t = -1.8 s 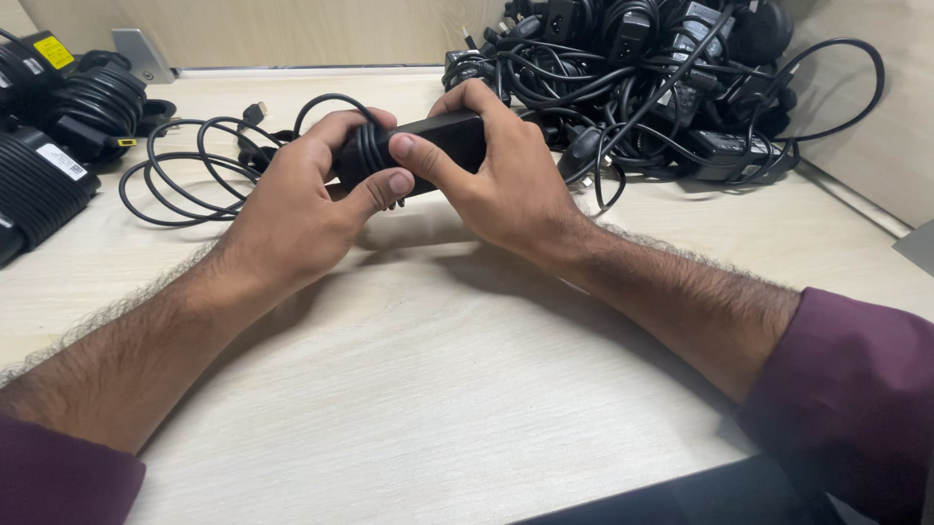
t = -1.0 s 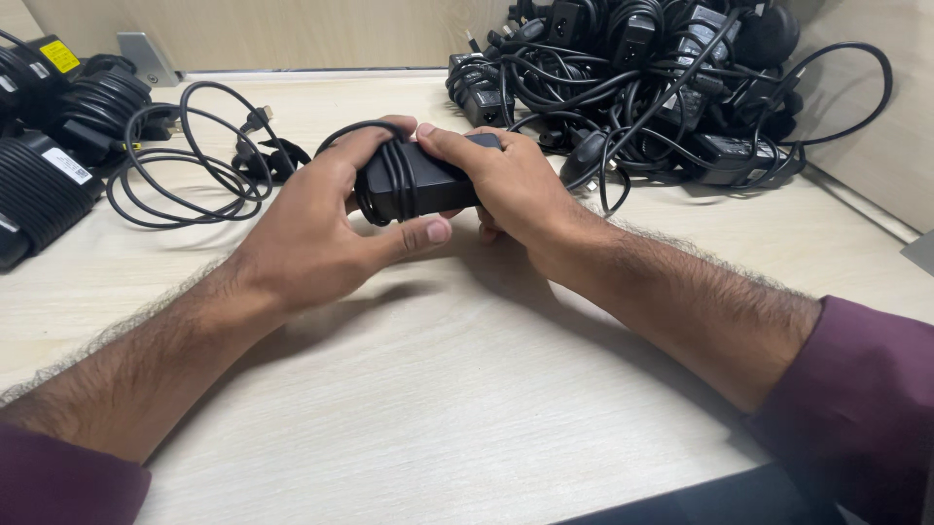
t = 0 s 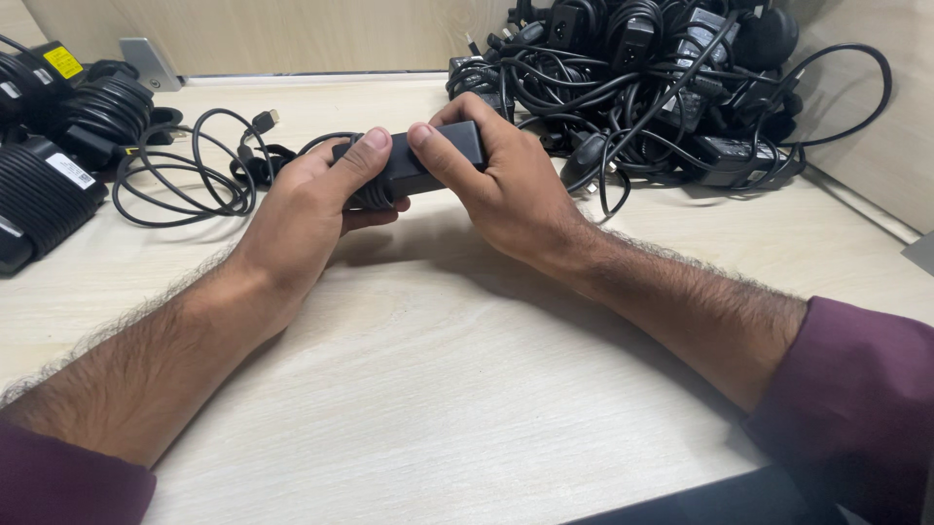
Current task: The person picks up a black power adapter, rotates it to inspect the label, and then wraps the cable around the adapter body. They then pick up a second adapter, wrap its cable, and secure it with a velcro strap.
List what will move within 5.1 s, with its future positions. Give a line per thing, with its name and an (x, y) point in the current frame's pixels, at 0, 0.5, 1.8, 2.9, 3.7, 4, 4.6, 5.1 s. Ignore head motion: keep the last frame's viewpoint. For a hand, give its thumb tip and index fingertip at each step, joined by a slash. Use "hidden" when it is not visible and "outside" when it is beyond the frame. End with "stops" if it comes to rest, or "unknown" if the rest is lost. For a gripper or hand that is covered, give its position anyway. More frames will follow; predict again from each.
black power adapter with cable: (409, 162) (408, 165) (410, 179) (406, 170) (418, 185) (419, 186) (414, 167) (408, 176)
left hand: (374, 131)/(403, 166) (376, 142)/(416, 160) (428, 195)/(401, 166) (401, 171)/(386, 143) (408, 205)/(395, 158) (410, 197)/(397, 158) (369, 156)/(398, 163) (361, 149)/(398, 172)
right hand: (423, 138)/(433, 147) (420, 147)/(437, 151) (431, 130)/(447, 171) (416, 142)/(440, 139) (427, 155)/(452, 154) (428, 153)/(449, 154) (412, 170)/(429, 102) (406, 171)/(427, 137)

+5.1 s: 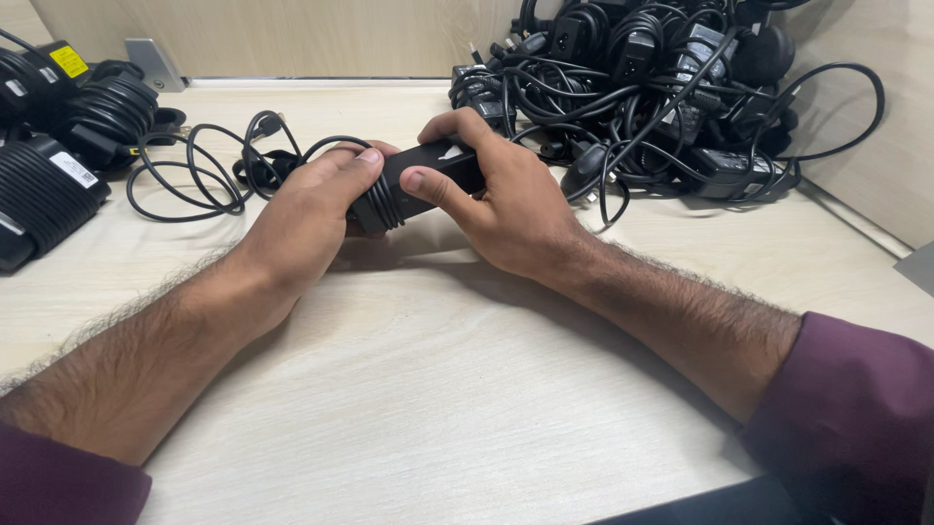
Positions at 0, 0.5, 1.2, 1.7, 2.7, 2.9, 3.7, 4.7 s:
left hand: (368, 155)/(402, 178) (376, 164)/(407, 194) (402, 173)/(400, 209) (378, 140)/(396, 192) (368, 159)/(396, 175) (372, 156)/(399, 173) (386, 163)/(397, 157) (428, 198)/(413, 154)
right hand: (412, 178)/(432, 144) (409, 182)/(439, 165) (412, 159)/(442, 214) (426, 169)/(440, 181) (410, 200)/(440, 189) (408, 197)/(435, 190) (411, 169)/(436, 200) (448, 137)/(443, 181)

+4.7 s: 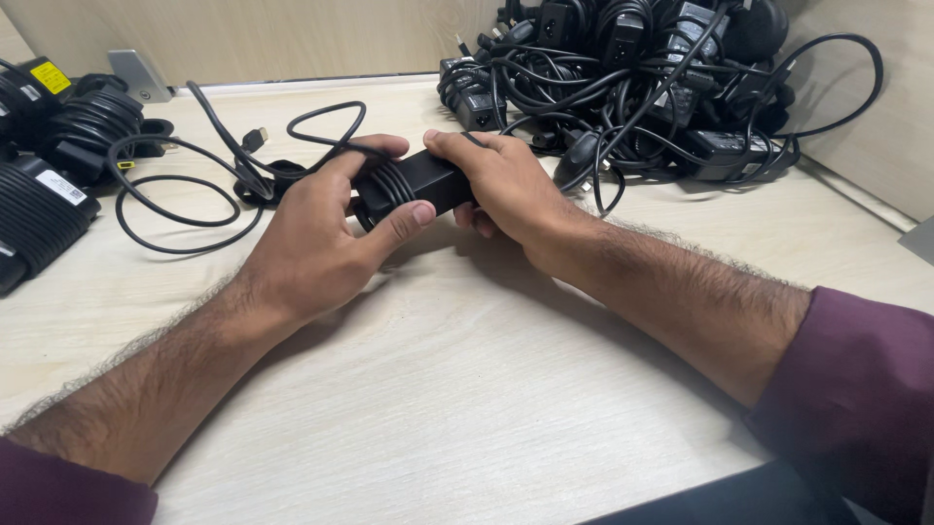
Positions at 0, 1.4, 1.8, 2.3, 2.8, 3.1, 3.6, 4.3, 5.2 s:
black power adapter with cable: (413, 187) (410, 173) (406, 178) (412, 173) (419, 188) (407, 178) (417, 157) (416, 160) (407, 158)
left hand: (417, 198)/(401, 153) (411, 193)/(394, 154) (405, 207)/(387, 160) (405, 188)/(396, 149) (398, 170)/(411, 147) (388, 167)/(392, 155) (412, 185)/(401, 150) (407, 192)/(390, 140) (375, 139)/(391, 127)
right hand: (435, 134)/(434, 179) (411, 165)/(434, 151) (405, 172)/(432, 152) (414, 152)/(440, 155) (426, 143)/(439, 181) (409, 178)/(423, 150) (423, 140)/(439, 190) (414, 140)/(448, 197) (418, 156)/(431, 148)

